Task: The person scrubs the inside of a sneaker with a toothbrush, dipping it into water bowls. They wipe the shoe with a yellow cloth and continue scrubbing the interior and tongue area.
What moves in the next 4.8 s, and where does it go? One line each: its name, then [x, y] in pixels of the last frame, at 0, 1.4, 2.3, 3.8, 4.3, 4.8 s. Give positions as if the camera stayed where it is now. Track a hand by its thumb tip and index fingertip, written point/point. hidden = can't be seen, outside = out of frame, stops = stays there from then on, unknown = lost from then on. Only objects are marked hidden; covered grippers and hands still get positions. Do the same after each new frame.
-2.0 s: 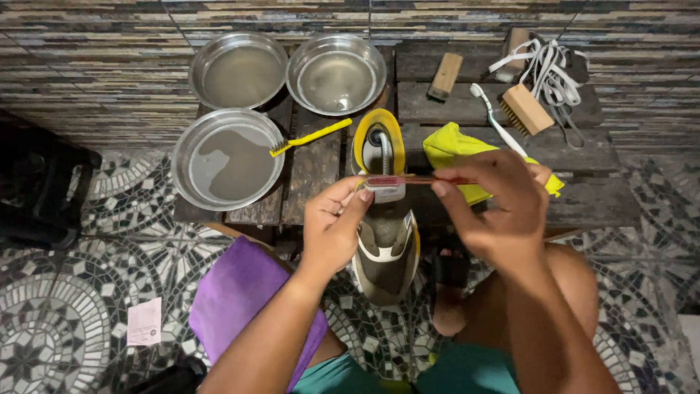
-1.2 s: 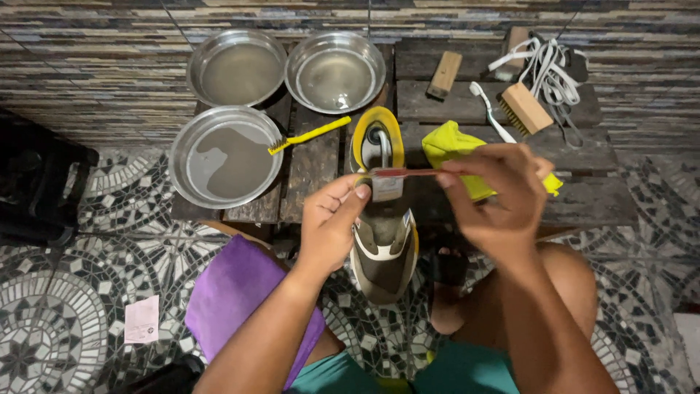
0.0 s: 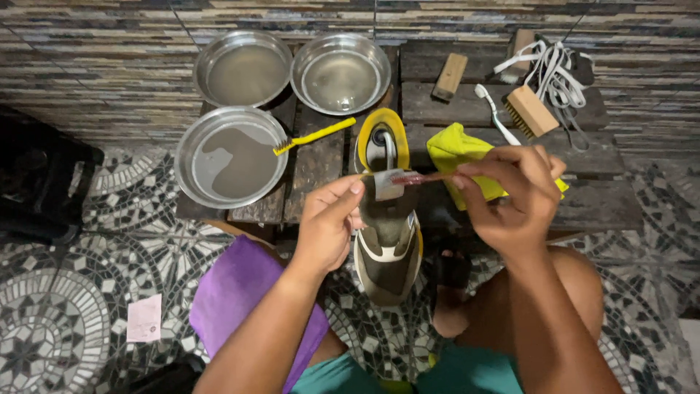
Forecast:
red toothbrush: [455, 174] [436, 188] [460, 177] [448, 173] [460, 169] [456, 172]
right hand: [458, 170]/[462, 172] [431, 184]/[433, 185] [461, 173]/[463, 178] [446, 172]/[447, 169] [463, 165]/[463, 164] [466, 163]/[457, 166]

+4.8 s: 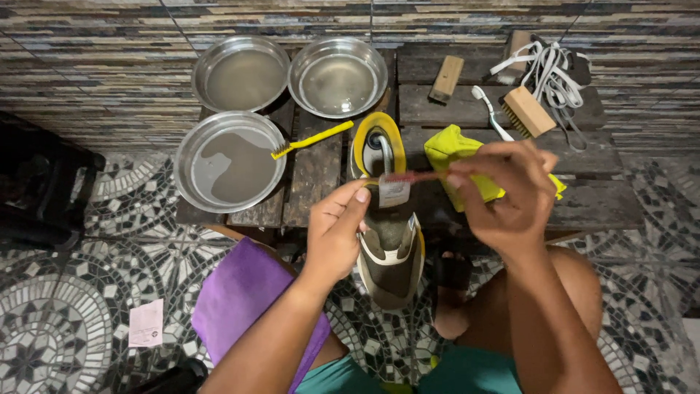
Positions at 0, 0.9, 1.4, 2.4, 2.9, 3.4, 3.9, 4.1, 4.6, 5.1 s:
red toothbrush: [451, 174] [447, 175] [448, 176] [447, 186] [461, 178] [448, 184] [451, 178] [449, 182] [449, 178] [439, 195]
right hand: [460, 165]/[452, 167] [450, 169]/[451, 172] [448, 170]/[453, 176] [439, 184]/[444, 187] [461, 171]/[464, 168] [444, 176]/[453, 180] [448, 172]/[454, 172] [448, 177]/[453, 177] [448, 173]/[453, 174] [438, 184]/[444, 193]

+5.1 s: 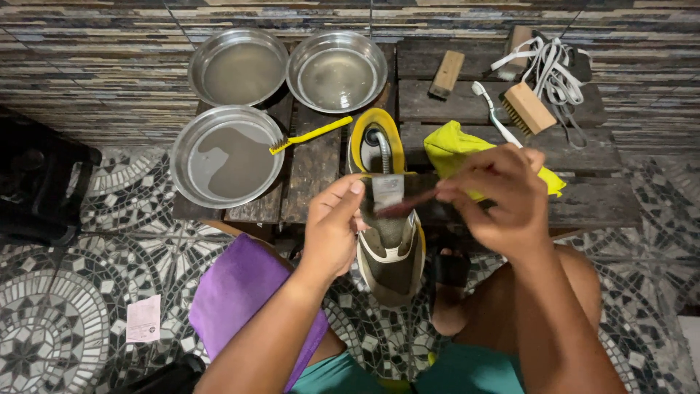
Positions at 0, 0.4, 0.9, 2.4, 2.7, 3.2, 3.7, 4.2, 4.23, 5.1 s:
red toothbrush: [440, 192] [449, 182] [454, 177] [441, 177] [442, 176] [454, 168] [453, 174] [442, 174] [439, 178] [446, 174]
right hand: [439, 181]/[445, 190] [462, 170]/[455, 176] [458, 173]/[458, 176] [443, 172]/[443, 170] [444, 174]/[444, 172] [456, 163]/[454, 161] [454, 169]/[454, 168] [441, 173]/[442, 167] [442, 172]/[443, 169] [452, 166]/[452, 174]

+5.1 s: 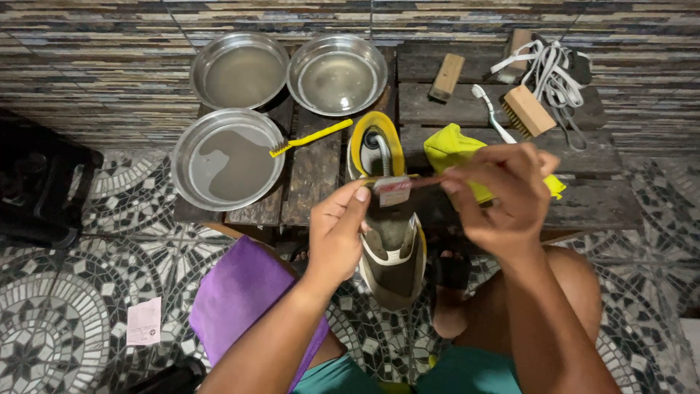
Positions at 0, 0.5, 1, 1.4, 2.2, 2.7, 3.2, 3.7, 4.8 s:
red toothbrush: [446, 177] [442, 179] [413, 139] [419, 138] [379, 66] [375, 69] [380, 71] [386, 100] [403, 65]
left hand: [360, 188]/[375, 177] [361, 188]/[375, 186] [369, 186]/[389, 184] [371, 185]/[372, 203] [347, 136]/[356, 135] [337, 130]/[346, 135] [341, 138]/[347, 140] [347, 134]/[353, 135] [347, 135]/[352, 132]
right hand: [453, 169]/[453, 177] [439, 173]/[442, 176] [401, 146]/[408, 145] [410, 144]/[417, 143] [384, 67]/[387, 63] [377, 70]/[378, 71] [386, 73]/[382, 70] [389, 95]/[390, 93] [423, 80]/[414, 110]

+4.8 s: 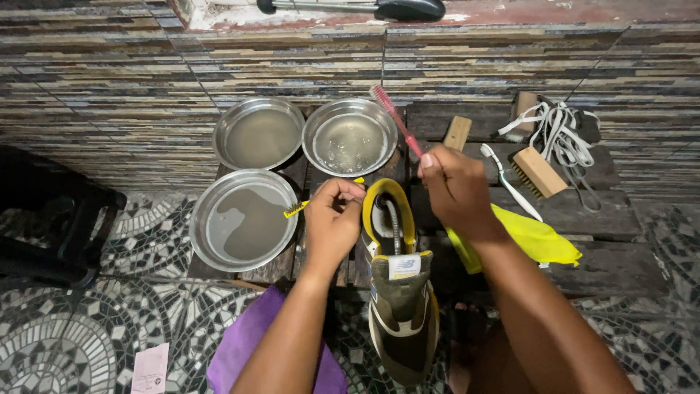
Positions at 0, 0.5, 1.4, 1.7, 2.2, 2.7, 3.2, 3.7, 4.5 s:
red toothbrush: [409, 138] [402, 168] [407, 162] [416, 151] [404, 161] [418, 175] [503, 210] [484, 220] [478, 212]
left hand: [356, 199]/[361, 197] [358, 197]/[361, 191] [362, 197]/[360, 188] [361, 197]/[359, 189] [361, 199]/[362, 193] [363, 241]/[389, 235] [388, 265]/[409, 256] [387, 260]/[407, 253] [385, 253]/[401, 253]
right hand: [429, 153]/[421, 177] [421, 171]/[427, 192] [421, 177]/[414, 181] [432, 166]/[419, 180] [418, 171]/[421, 193] [429, 183]/[441, 199] [521, 214]/[539, 205] [495, 201]/[498, 206] [468, 212]/[474, 217]

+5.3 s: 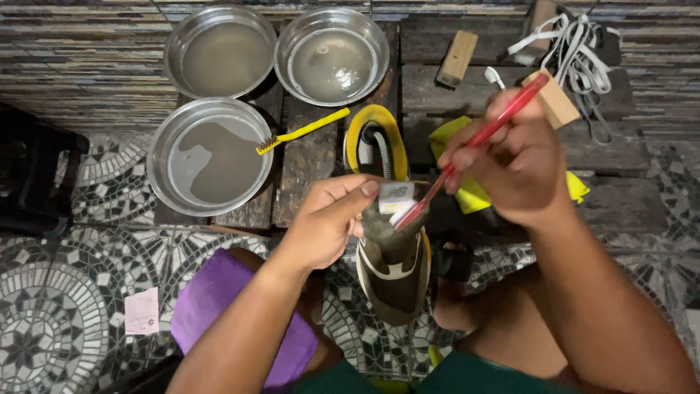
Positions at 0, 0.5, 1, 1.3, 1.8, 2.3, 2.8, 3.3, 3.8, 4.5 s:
red toothbrush: [470, 149] [468, 150] [468, 146] [460, 151] [445, 143] [453, 96] [445, 110] [455, 102] [459, 109] [455, 125]
left hand: [375, 188]/[396, 191] [377, 188]/[401, 194] [379, 189]/[404, 196] [379, 191]/[405, 196] [371, 206]/[402, 193] [375, 208]/[397, 205] [381, 200]/[397, 209] [381, 203]/[404, 196] stops
right hand: [458, 155]/[481, 133] [456, 153]/[470, 133] [451, 152]/[484, 125] [445, 156]/[467, 133] [427, 146]/[443, 128] [435, 100]/[442, 85] [436, 113]/[436, 99] [445, 102]/[450, 87] [452, 116]/[456, 91] [457, 109]/[451, 109]

